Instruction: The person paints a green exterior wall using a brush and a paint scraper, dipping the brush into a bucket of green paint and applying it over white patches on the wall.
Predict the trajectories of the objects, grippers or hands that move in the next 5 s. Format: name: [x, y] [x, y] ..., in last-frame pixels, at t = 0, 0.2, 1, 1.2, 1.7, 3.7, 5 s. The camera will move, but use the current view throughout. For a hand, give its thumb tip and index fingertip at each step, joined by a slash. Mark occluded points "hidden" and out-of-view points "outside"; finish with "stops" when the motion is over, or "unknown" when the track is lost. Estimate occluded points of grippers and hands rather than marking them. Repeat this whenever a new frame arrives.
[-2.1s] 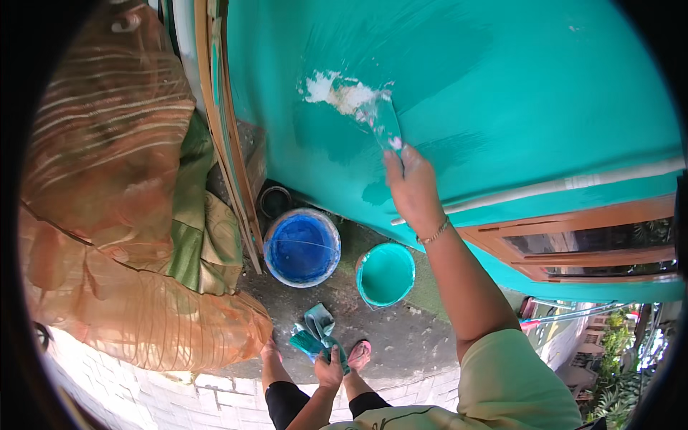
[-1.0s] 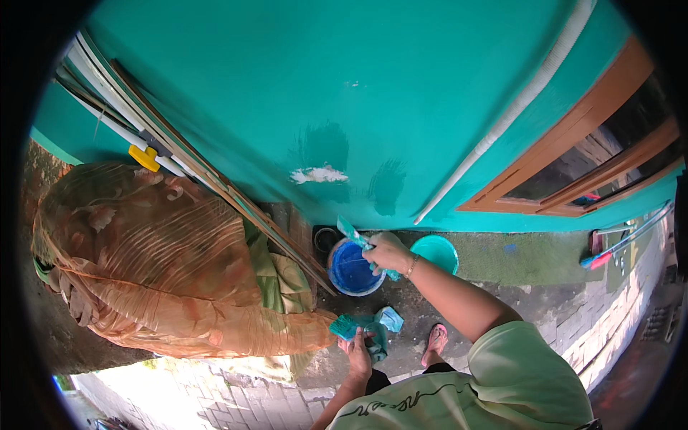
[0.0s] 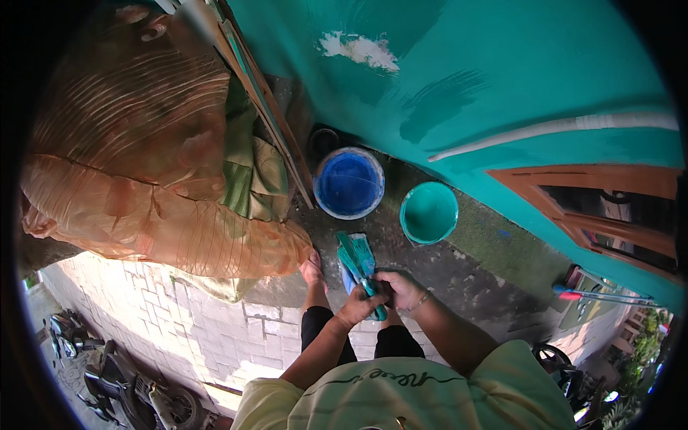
paint scraper with green handle: [360, 275] [362, 278] [368, 290] [368, 292] [371, 291] [359, 269] [365, 267]
paintbrush with blue handle: [364, 262] [391, 249] [440, 208] [437, 204] [450, 212] [408, 44] [380, 101]
paint-stained light blue rag: [349, 275] [354, 257] [359, 257] [358, 257] [360, 257] [342, 260] [346, 262]
left hand: [386, 300]/[386, 292] [388, 294]/[385, 289] [388, 297]/[385, 297] [389, 299]/[386, 298] [390, 298]/[387, 299] [377, 273]/[371, 274] [381, 272]/[378, 275]
right hand: [374, 275]/[369, 280] [394, 258]/[389, 259] [445, 218]/[447, 216] [443, 214]/[444, 213] [455, 218]/[457, 213] [437, 73]/[437, 62] [385, 127]/[394, 103]

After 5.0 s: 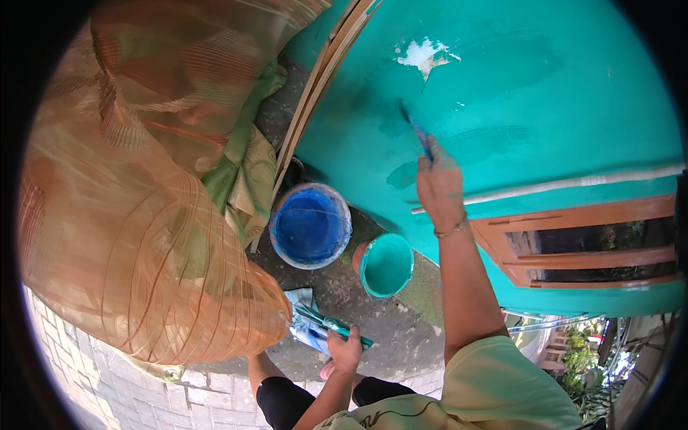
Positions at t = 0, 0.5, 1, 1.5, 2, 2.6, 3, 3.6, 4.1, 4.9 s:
paintbrush with blue handle: [418, 130] [420, 144] [428, 120] [407, 103] [389, 101] [397, 79] [401, 101] [379, 134] [429, 45] [354, 134]
right hand: [421, 158]/[429, 137] [421, 176]/[437, 152] [418, 151]/[441, 121] [393, 134]/[418, 104] [380, 131]/[402, 99] [382, 116]/[406, 81] [398, 134]/[419, 98] [381, 161]/[396, 126] [396, 94]/[426, 54] [354, 168]/[369, 133]

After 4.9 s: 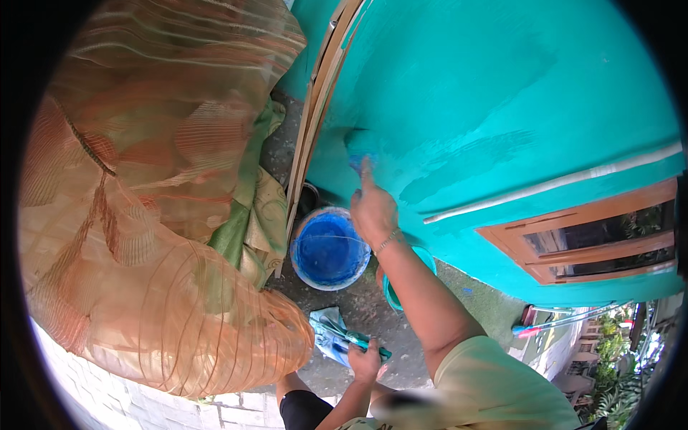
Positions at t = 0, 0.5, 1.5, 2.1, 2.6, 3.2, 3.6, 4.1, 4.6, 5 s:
paint scraper with green handle: [353, 339] [359, 344] [364, 347] [364, 352] [365, 359] [367, 355] [366, 355] stops
paintbrush with blue handle: [361, 159] [396, 198] [477, 133] [511, 178] [444, 189] [399, 211] [437, 148] [394, 149] [337, 180] [423, 124]
left hand: [373, 341]/[369, 345] [377, 347]/[372, 349] [382, 349]/[377, 349] [382, 350]/[376, 352] [381, 357]/[377, 358] [382, 356]/[379, 359] [382, 355]/[379, 357] stops
right hand: [365, 193]/[376, 156] [399, 220]/[412, 191] [454, 176]/[480, 144] [486, 212]/[503, 183] [425, 223]/[442, 198] [402, 229]/[413, 205] [414, 184]/[436, 157] [367, 190]/[383, 167] [341, 196]/[341, 187] [401, 151]/[409, 130]

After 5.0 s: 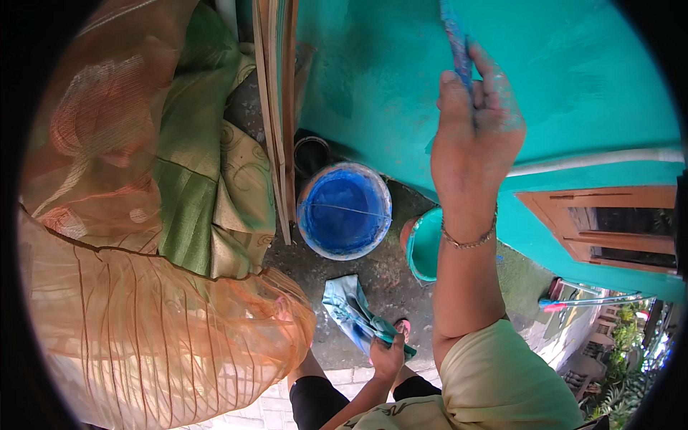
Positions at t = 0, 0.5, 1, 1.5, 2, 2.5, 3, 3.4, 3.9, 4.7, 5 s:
paint scraper with green handle: [378, 332] [379, 337] [381, 346] [381, 351] [382, 352] [377, 357] [380, 351] [354, 342] [339, 341] [315, 390] [305, 377]
paintbrush with blue handle: [458, 45] [399, 193] [440, 253] [438, 232] [448, 246] [428, 229] [460, 256] [429, 283] [527, 259] hidden hidden
paint-stained light blue rag: [350, 307] [353, 306] [360, 307] [361, 308] [358, 309] [358, 310] [358, 309] [357, 312] [364, 322] [387, 398] [369, 398]
left hand: [396, 336]/[393, 336] [398, 340]/[395, 340] [397, 350]/[393, 349] [396, 355]/[391, 353] [398, 354]/[392, 353] [392, 360]/[387, 359] [396, 356]/[392, 356] [383, 350]/[375, 345] [377, 361]/[362, 355] [393, 417]/[359, 385] [390, 415]/[348, 375]
right hand: [427, 83]/[438, 56] [402, 216]/[410, 195] [447, 263]/[446, 257] [442, 244]/[442, 243] [455, 252]/[452, 249] [434, 239]/[433, 237] [469, 270]/[464, 265] [438, 293]/[434, 290] [536, 284]/[532, 270] unknown

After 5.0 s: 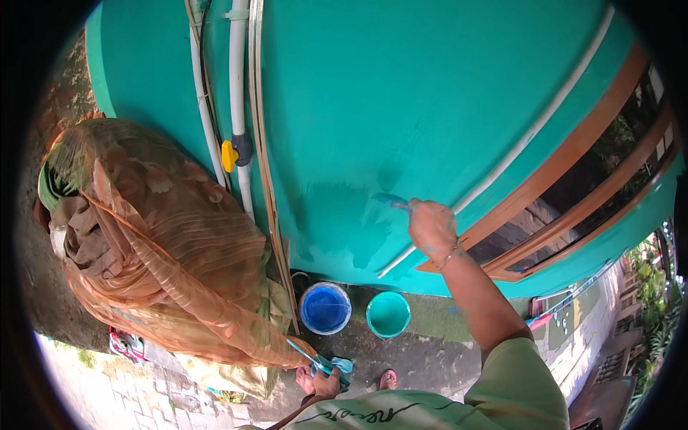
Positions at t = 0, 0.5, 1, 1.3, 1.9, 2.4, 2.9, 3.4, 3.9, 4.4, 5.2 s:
paint scraper with green handle: [312, 360] [311, 358] [304, 355] [308, 354] [304, 354] [302, 352] [296, 345] [340, 313] [350, 307] [408, 213] [396, 189]
paintbrush with blue handle: [398, 203] [473, 92] [375, 219] [451, 102] [389, 155] [325, 226] [368, 179] [347, 300] [368, 284] [348, 290] [347, 295]
paint-stained light blue rag: [340, 369] [337, 367] [335, 367] [331, 367] [326, 365] [326, 367] [324, 368] [337, 339] [346, 333] [368, 320] [368, 331]
left hand: [346, 369]/[332, 365] [334, 367]/[332, 369] [325, 364]/[321, 363] [326, 361]/[325, 363] [325, 361]/[324, 363] [328, 361]/[325, 362] [327, 357]/[327, 354] [363, 331]/[367, 330] [379, 330]/[375, 323] [379, 324]/[371, 327] [379, 329]/[371, 333]
right hand: [424, 210]/[421, 206] [481, 136]/[482, 109] [383, 233]/[382, 217] [446, 146]/[449, 124] [401, 177]/[399, 162] [334, 233]/[336, 221] [385, 210]/[389, 194] [360, 324]/[355, 320] [368, 319]/[368, 315] [413, 227]/[416, 223] [403, 202]/[404, 201]

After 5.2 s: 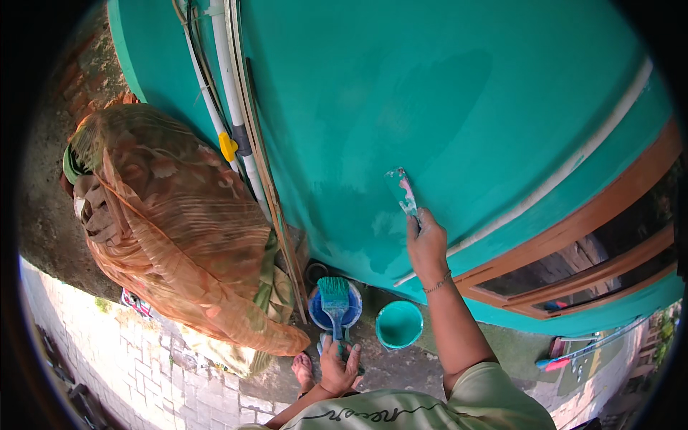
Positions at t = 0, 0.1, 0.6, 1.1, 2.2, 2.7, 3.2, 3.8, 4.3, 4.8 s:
paint scraper with green handle: [407, 201] [407, 199] [403, 197] [411, 204] [415, 207] [410, 194] [330, 174] [310, 298] [313, 307] [276, 311]
paintbrush with blue handle: [335, 305] [339, 305] [329, 307] [327, 308] [322, 312] [320, 312] [318, 313] [306, 310] [329, 299] [391, 228]
paint-stained light blue rag: [346, 347] [326, 343] [340, 346] [313, 350] [309, 350] [305, 351] [304, 351] [335, 361] [336, 359] [309, 347]
left hand: [358, 348]/[349, 350] [359, 347]/[350, 352] [350, 349]/[343, 354] [348, 349]/[340, 356] [342, 352]/[335, 360] [340, 351]/[332, 359] [337, 351]/[330, 358] [324, 347]/[324, 338] [328, 352]/[329, 346] [300, 353]/[299, 343]
right hand: [412, 218]/[415, 217] [412, 217]/[414, 218] [405, 213]/[408, 214] [412, 222]/[415, 220] [412, 223]/[413, 222] [408, 212]/[409, 213] [349, 201]/[352, 188] [304, 310]/[307, 320] [322, 324]/[322, 332] [393, 261]/[402, 241]

